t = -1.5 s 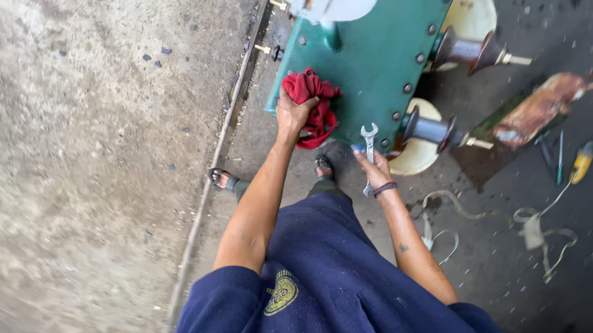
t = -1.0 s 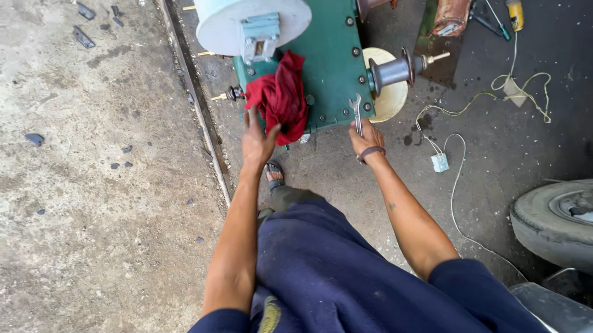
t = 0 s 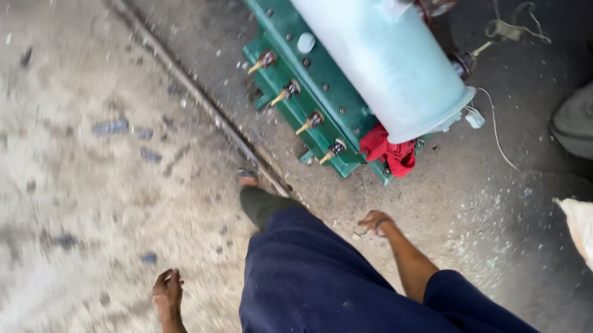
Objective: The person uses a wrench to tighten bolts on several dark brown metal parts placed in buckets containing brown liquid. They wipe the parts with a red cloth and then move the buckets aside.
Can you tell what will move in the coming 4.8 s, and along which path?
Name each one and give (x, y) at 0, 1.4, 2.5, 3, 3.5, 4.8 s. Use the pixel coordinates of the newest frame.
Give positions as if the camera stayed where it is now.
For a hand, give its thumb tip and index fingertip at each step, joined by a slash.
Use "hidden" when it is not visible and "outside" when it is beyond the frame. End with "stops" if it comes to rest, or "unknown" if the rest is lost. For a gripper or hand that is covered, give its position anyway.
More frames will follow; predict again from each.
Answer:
left hand: (179, 263)/(173, 263) outside outside outside (424, 88)/(428, 89) (412, 68)/(410, 67)
right hand: (348, 224)/(357, 224) (204, 50)/(209, 57) outside outside outside outside

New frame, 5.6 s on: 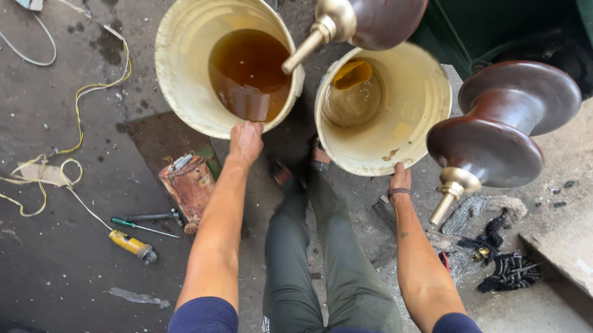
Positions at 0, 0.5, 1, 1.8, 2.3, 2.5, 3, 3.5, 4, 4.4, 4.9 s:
cream bucket with brown oil: (230, 67) (263, 108) (273, 147) (404, 175) (431, 170) (437, 171) (420, 193) (421, 169) (446, 165) (436, 191) (522, 158)
cream bucket with yellow scoop: (383, 107) (452, 178) outside outside hidden hidden hidden hidden hidden hidden hidden
left hand: (258, 127)/(261, 125) (296, 174)/(297, 169) (351, 189)/(346, 172) (538, 155)/(526, 153) (547, 144)/(536, 146) (553, 133)/(535, 140) (511, 145)/(498, 153) (534, 168)/(521, 168) (572, 183)/(567, 179) outside outside
right hand: (401, 142)/(399, 138) (491, 217)/(488, 215) outside outside unknown

